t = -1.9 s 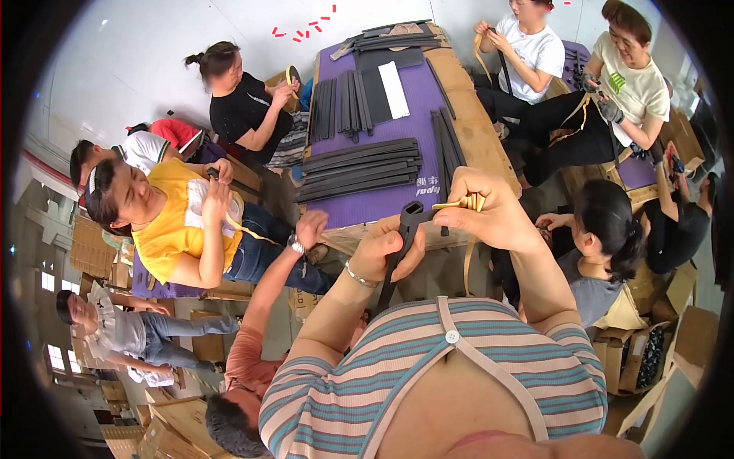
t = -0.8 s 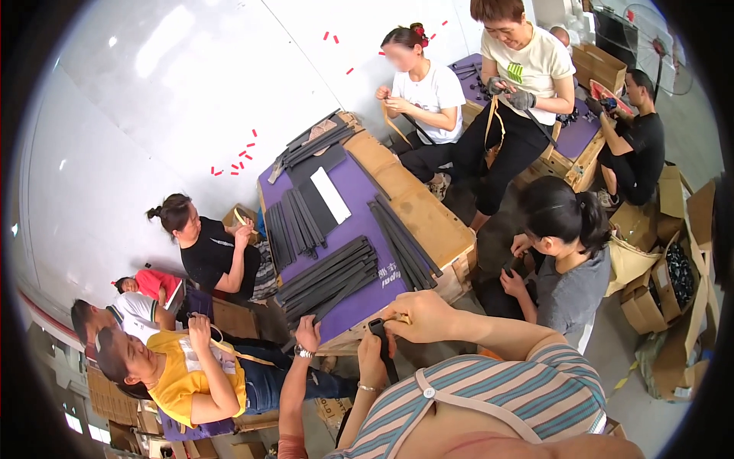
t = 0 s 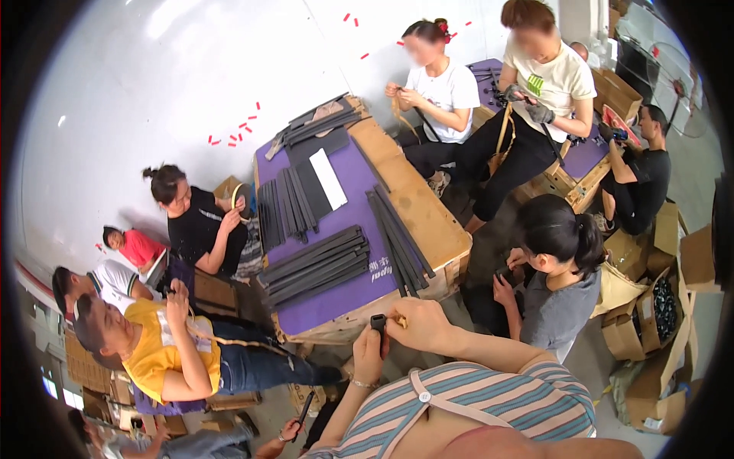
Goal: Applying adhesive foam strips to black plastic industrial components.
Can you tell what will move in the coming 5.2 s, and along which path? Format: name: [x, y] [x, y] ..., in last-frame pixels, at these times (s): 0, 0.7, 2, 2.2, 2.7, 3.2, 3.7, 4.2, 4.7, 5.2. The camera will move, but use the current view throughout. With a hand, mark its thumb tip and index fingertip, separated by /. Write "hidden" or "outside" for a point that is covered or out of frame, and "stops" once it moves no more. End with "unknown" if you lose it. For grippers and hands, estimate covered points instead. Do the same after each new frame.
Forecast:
black plastic tube: [383, 344] [366, 355] [404, 310] [406, 314] [393, 337] [349, 345] [348, 348] [346, 339] [361, 317] [368, 311]
foam strip with yellow backing paper: [399, 320] [378, 264] [444, 258] [423, 267] [406, 293] [387, 336] [395, 336] [420, 319] [422, 285] [447, 272]
left hand: [376, 332]/[390, 337] [347, 314]/[376, 328] [344, 341]/[349, 344] [370, 339]/[390, 346] [411, 346]/[408, 344] [373, 337]/[368, 332] [371, 335]/[364, 335] [361, 333]/[351, 317] [361, 331]/[374, 335] [366, 312]/[376, 325]
right hand: [395, 313]/[400, 310] [369, 246]/[370, 240] [449, 239]/[451, 246] [429, 244]/[429, 242] [402, 275]/[399, 266] [379, 344]/[365, 330] [380, 342]/[384, 335] [391, 327]/[401, 330] [392, 296]/[396, 290] [418, 284]/[431, 279]

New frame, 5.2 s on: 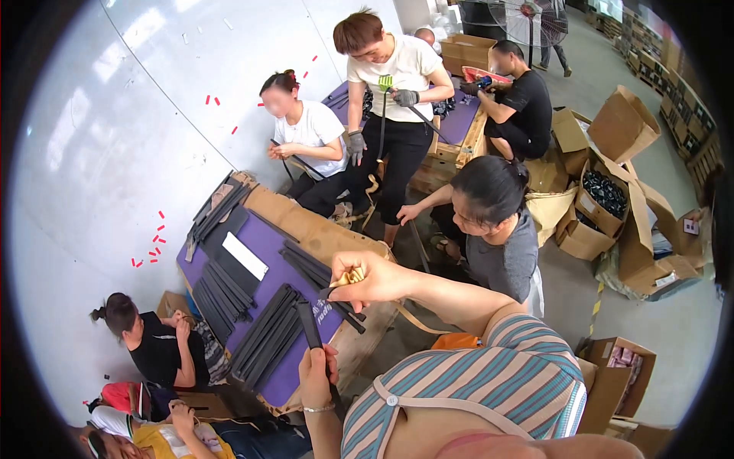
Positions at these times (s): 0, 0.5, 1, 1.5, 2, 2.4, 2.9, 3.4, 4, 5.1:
black plastic tube: [315, 344] [322, 335] [320, 343] [328, 348] [330, 384] [333, 389] [346, 388] [341, 389] stops
foam strip with yellow backing paper: [351, 277] [344, 286] [338, 294] [341, 294] [347, 300] [349, 303] [361, 304] [357, 309] [350, 314] [345, 320]
left hand: [314, 346]/[330, 353] [322, 344]/[337, 349] [322, 351]/[336, 356] [331, 355]/[344, 364] [326, 373]/[344, 373] [325, 385]/[351, 383] [334, 377]/[360, 370] [327, 384]/[350, 380] [326, 378]/[356, 369] [318, 380]/[346, 376]
right hand: [332, 298]/[342, 290] [326, 303]/[325, 298] [321, 310]/[323, 307] [323, 313]/[328, 307] [336, 325]/[334, 310] [337, 333]/[338, 320] [346, 333]/[353, 315] [343, 335]/[348, 325] [337, 343]/[342, 329] [336, 346]/[344, 329]

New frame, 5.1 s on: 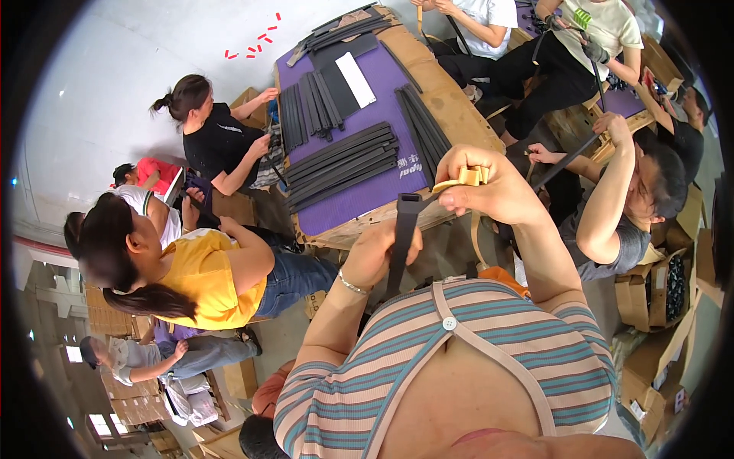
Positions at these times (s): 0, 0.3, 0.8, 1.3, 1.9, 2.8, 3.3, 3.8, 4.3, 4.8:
black plastic tube: [399, 252] [391, 255] [379, 216] [391, 262] [393, 259] [430, 234] [376, 168] [415, 152] stops
foam strip with yellow backing paper: [470, 177] [470, 185] [472, 191] [471, 189] [450, 197] [461, 139] [496, 233] [484, 235] [458, 222] [441, 197]
left hand: [389, 224]/[415, 237] [394, 225]/[399, 223] [386, 216]/[374, 211] [388, 231]/[402, 235] [384, 231]/[410, 241] [435, 188]/[456, 221] [318, 101]/[340, 102] [387, 91]/[395, 99] [380, 188]/[373, 171] [379, 181]/[376, 176]
right hand: [442, 198]/[461, 186] [443, 206]/[442, 188] [443, 208]/[447, 201] [440, 205]/[457, 200] [423, 205]/[419, 197] [462, 136]/[458, 132] [490, 216]/[489, 212] [481, 225]/[482, 221] [454, 209]/[454, 207] [436, 187]/[437, 188]

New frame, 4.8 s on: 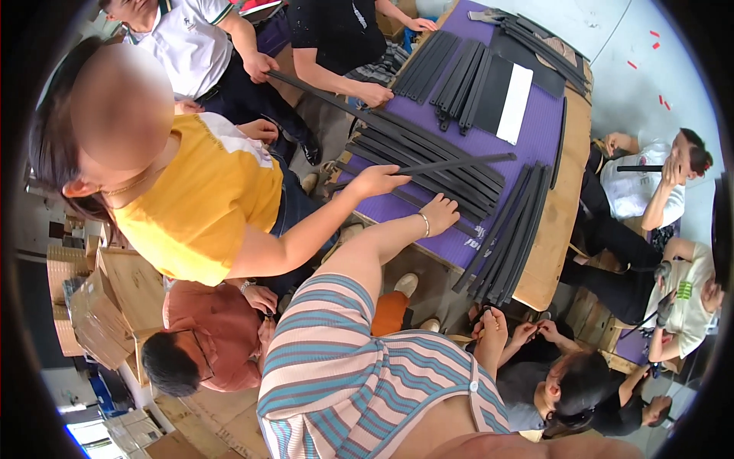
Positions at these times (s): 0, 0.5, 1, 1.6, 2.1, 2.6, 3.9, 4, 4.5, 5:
black plastic tube: [407, 197] [509, 311] [433, 458] outside [334, 449] [322, 452] [365, 455] [365, 456] [370, 457] [379, 455]
foam strip with yellow backing paper: [482, 321] [533, 374] [537, 436] [450, 457] [421, 447] [416, 448] [457, 448] [459, 445] [462, 442] [467, 442]
left hand: [449, 224]/[452, 216] [501, 312]/[503, 294] [459, 442]/[453, 429] [380, 451]/[385, 434] [355, 436]/[358, 426] [333, 447]/[345, 427] [369, 445]/[384, 442] [367, 445]/[384, 444] [379, 448]/[393, 438] [392, 441]/[407, 434]
right hand: [488, 312]/[487, 309] [517, 370]/[539, 353] [520, 434]/[529, 428] [423, 455]/[439, 448] [391, 442]/[410, 435] [383, 446]/[397, 439] [424, 451]/[437, 442] [426, 449]/[440, 440] [427, 446]/[444, 438] [431, 447]/[452, 439]

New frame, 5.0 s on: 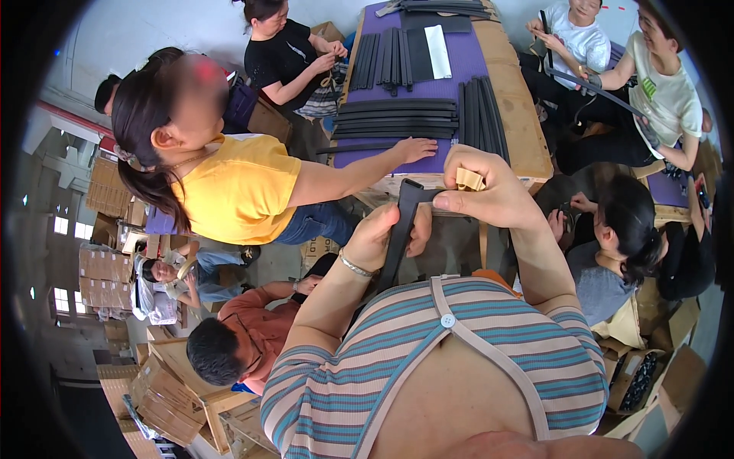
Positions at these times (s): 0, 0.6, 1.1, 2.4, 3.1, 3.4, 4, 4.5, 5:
black plastic tube: [396, 244] [395, 236] [398, 245] [402, 233] [402, 217] [406, 214] [426, 229] [420, 224] [411, 234]
foam strip with yellow backing paper: [468, 179] [463, 181] [467, 192] [459, 192] [456, 164] [458, 164] [452, 174] [453, 199] [460, 231]
left hand: [391, 205]/[423, 230] [387, 205]/[412, 214] [393, 219]/[417, 222] [393, 200]/[418, 211] [391, 179]/[418, 179] [399, 169]/[426, 174] [434, 203]/[437, 208] [321, 151]/[344, 175] [290, 166]/[303, 192]
right hand: [437, 201]/[455, 189] [436, 206]/[450, 196] [442, 217]/[454, 206] [431, 218]/[439, 200] [434, 181]/[442, 172] [437, 171]/[437, 165] [447, 171]/[457, 170] [444, 203]/[451, 198] [449, 241]/[453, 242]

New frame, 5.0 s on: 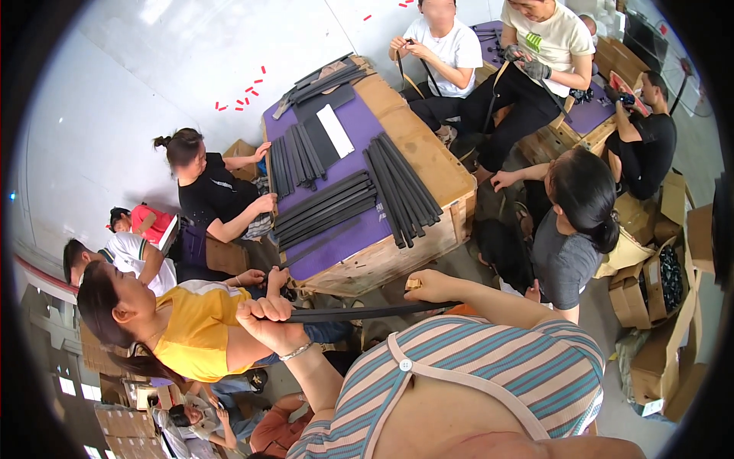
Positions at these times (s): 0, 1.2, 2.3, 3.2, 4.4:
black plastic tube: [361, 312] [428, 306] [361, 299] [375, 284] [424, 252]
foam strip with yellow backing paper: [413, 285] [420, 279] [413, 290] [424, 284] [486, 258]
left hand: [241, 300]/[260, 316] [440, 309]/[438, 294] [393, 293]/[386, 287] [405, 290]/[400, 288] [421, 252]/[433, 261]
right hand: [408, 298]/[412, 297] [432, 284]/[431, 274] [408, 301]/[399, 288] [416, 295]/[416, 283] [475, 271]/[482, 260]

